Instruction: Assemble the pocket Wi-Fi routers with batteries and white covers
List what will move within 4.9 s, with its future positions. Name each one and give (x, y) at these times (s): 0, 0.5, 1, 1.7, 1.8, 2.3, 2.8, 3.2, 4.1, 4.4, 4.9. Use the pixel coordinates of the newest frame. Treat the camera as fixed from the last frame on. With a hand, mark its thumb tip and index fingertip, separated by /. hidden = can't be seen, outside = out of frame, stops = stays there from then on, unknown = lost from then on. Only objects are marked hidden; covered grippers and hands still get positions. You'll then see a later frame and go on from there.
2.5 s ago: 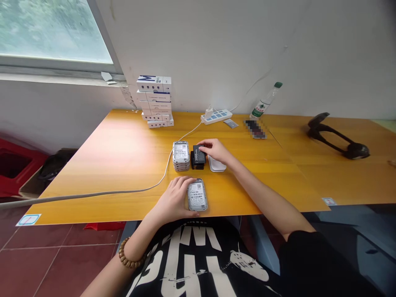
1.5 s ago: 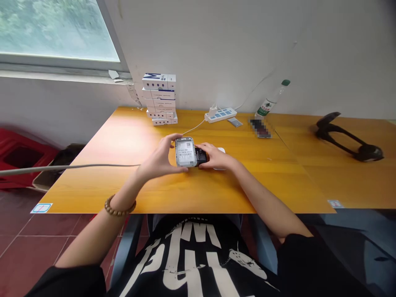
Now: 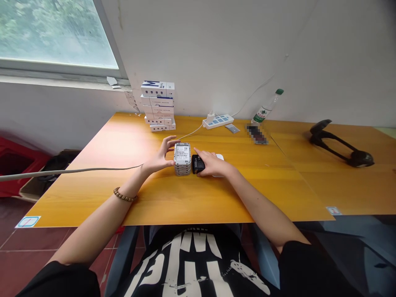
left hand: (175, 162)/(178, 138) (168, 141)/(175, 147) (173, 149)/(172, 151) (172, 150)/(171, 152) (172, 150)/(171, 151) (172, 150)/(172, 152) (174, 154)/(175, 153) (174, 157)/(178, 158) (175, 156)/(180, 153) stops
right hand: (198, 175)/(192, 148) (205, 151)/(207, 136) (215, 139)/(214, 146) (219, 137)/(220, 146) stops

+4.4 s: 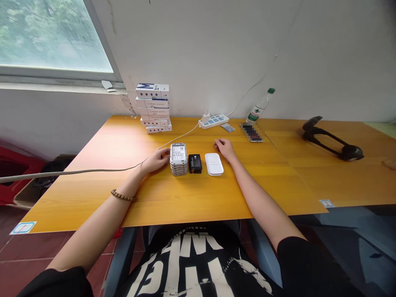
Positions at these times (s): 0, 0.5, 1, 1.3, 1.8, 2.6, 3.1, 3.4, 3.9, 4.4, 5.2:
pocket Wi-Fi router body: (178, 153) (178, 153) (178, 153) (178, 153) (178, 153) (179, 152) (179, 155) (178, 155) (178, 155) (178, 155) (189, 194)
left hand: (172, 156)/(176, 154) (172, 155)/(176, 154) (172, 155)/(176, 154) (172, 156)/(176, 154) (173, 161)/(175, 141) (183, 169)/(176, 141) (183, 168)/(177, 143) (182, 168)/(177, 144) (183, 167)/(175, 142) (182, 167)/(176, 144) (195, 211)/(184, 177)
right hand: (214, 138)/(215, 145) (213, 138)/(215, 145) (214, 139)/(215, 146) (214, 139)/(215, 146) (195, 177)/(186, 152) (195, 170)/(182, 167) (199, 160)/(188, 154) (198, 175)/(192, 156) (196, 161)/(189, 152) (200, 160)/(193, 159) (198, 172)/(195, 159)

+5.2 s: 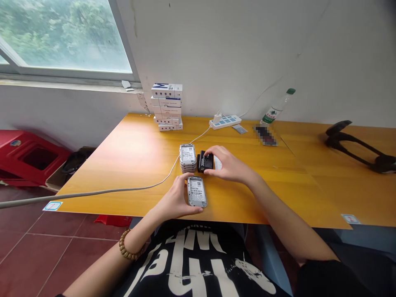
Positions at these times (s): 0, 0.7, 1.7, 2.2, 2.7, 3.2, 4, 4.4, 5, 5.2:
pocket Wi-Fi router body: (196, 192) (199, 198) (201, 197) (202, 196) (202, 197) (203, 198) (204, 200) (206, 202) (204, 193) (202, 191)
black battery: (207, 161) (199, 191) (201, 196) (202, 194) hidden hidden hidden hidden hidden hidden
white router cover: (218, 163) (218, 163) (218, 163) (222, 165) (203, 197) (203, 197) (205, 200) (205, 202) (205, 193) (203, 191)
left hand: (201, 210)/(192, 175) (203, 217)/(201, 179) (204, 217)/(203, 186) (204, 219)/(203, 182) (205, 215)/(201, 177) (204, 216)/(203, 180) (203, 216)/(204, 193) (199, 183)/(197, 191) (204, 198)/(202, 200) (203, 198)/(202, 199)
right hand: (206, 172)/(204, 158) (201, 202)/(195, 192) (217, 187)/(210, 172) (224, 175)/(216, 153) (204, 217)/(203, 190) (206, 213)/(202, 191) (206, 180)/(204, 187) (207, 183)/(207, 191) (202, 203)/(202, 204) (203, 197)/(200, 197)

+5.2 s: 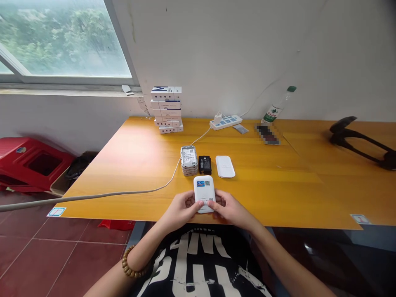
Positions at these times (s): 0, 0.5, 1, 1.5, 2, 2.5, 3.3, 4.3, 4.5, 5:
pocket Wi-Fi router body: (205, 194) (212, 200) (238, 166) (239, 161) (240, 161) stops
pocket Wi-Fi router body: (189, 156) (189, 156) (189, 156) (189, 158) (189, 157) (203, 197) (207, 199) stops
black battery: (205, 164) (205, 164) (205, 164) (205, 164) (205, 164) (205, 164) (211, 175) (209, 192) (208, 194) (207, 197)
white router cover: (205, 194) (212, 200) (238, 165) (239, 160) stops
left hand: (206, 201)/(205, 202) (215, 214)/(210, 216) (216, 184)/(208, 187) (192, 174)/(193, 147) (193, 170)/(192, 147) (205, 219)/(207, 182) (207, 217)/(204, 185) (207, 213)/(207, 181) (207, 213)/(207, 180) (208, 214)/(209, 185)
right hand: (206, 200)/(202, 199) (215, 185)/(213, 177) (236, 182)/(233, 152) (241, 171)/(235, 149) (243, 172)/(234, 151) (245, 172)/(238, 149) (210, 186)/(203, 169) (208, 197)/(199, 189) (208, 199)/(199, 190) (210, 206)/(198, 194)

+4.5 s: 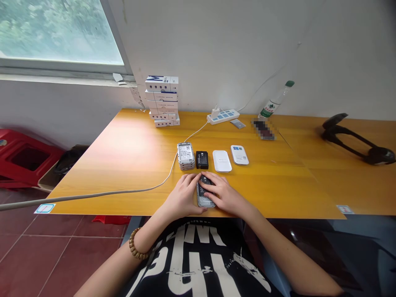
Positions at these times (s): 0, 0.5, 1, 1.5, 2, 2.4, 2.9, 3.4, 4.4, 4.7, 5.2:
pocket Wi-Fi router body: (205, 192) (204, 194) (205, 190) (206, 190) (206, 191) (206, 192) (208, 195) (201, 194) (243, 152) stops
white router cover: (222, 161) (222, 161) (221, 160) (217, 169) (207, 189) (207, 191) (209, 194) (203, 194) (244, 152) stops
left hand: (203, 207)/(204, 174) (204, 207)/(205, 179) (202, 205)/(205, 180) (204, 207)/(201, 175) (204, 208)/(202, 174) (206, 208)/(205, 177) (206, 211)/(209, 186) (194, 178)/(190, 188) (205, 173)/(201, 174) (192, 170)/(190, 144) (191, 166)/(189, 143)
right hand: (205, 193)/(196, 184) (206, 200)/(195, 188) (221, 175)/(215, 150) (211, 187)/(213, 148) (209, 206)/(203, 179) (209, 209)/(202, 184) (207, 175)/(207, 182) (198, 196)/(196, 189) (238, 168)/(236, 139) stops

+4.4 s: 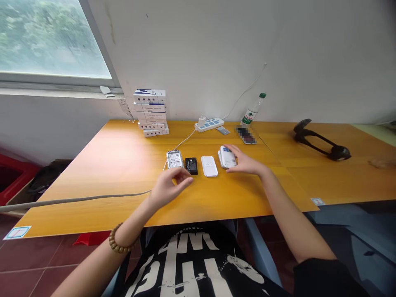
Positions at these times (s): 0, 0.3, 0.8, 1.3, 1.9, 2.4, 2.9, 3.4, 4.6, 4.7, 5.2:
pocket Wi-Fi router body: (174, 160) (176, 162) (175, 161) (192, 201) (194, 200) (194, 199) (196, 199) (195, 199) (198, 200) (196, 200) (191, 196)
black battery: (191, 166) (191, 166) (191, 166) (191, 165) (195, 191) (194, 195) (195, 197) (195, 197) hidden hidden hidden
white router cover: (209, 166) (209, 166) (209, 166) (209, 166) (209, 166) (209, 166) (208, 166) (200, 178) (198, 199) (196, 200) (191, 197)
left hand: (193, 178)/(189, 180) (181, 177)/(178, 151) (180, 173)/(178, 151) (197, 221)/(200, 190) (194, 218)/(191, 184) (195, 214)/(193, 181) (195, 217)/(195, 186) (196, 218)/(191, 177) (201, 221)/(194, 184) (198, 207)/(192, 181) (188, 193)/(186, 196)
right hand: (225, 171)/(221, 145) (227, 169)/(221, 146) (227, 170)/(221, 147) (194, 174)/(187, 158) (198, 199)/(191, 187) (195, 207)/(187, 198) (208, 182)/(200, 159) (200, 191)/(196, 162) (198, 186)/(198, 188) (197, 189)/(197, 190) (190, 205)/(189, 195)

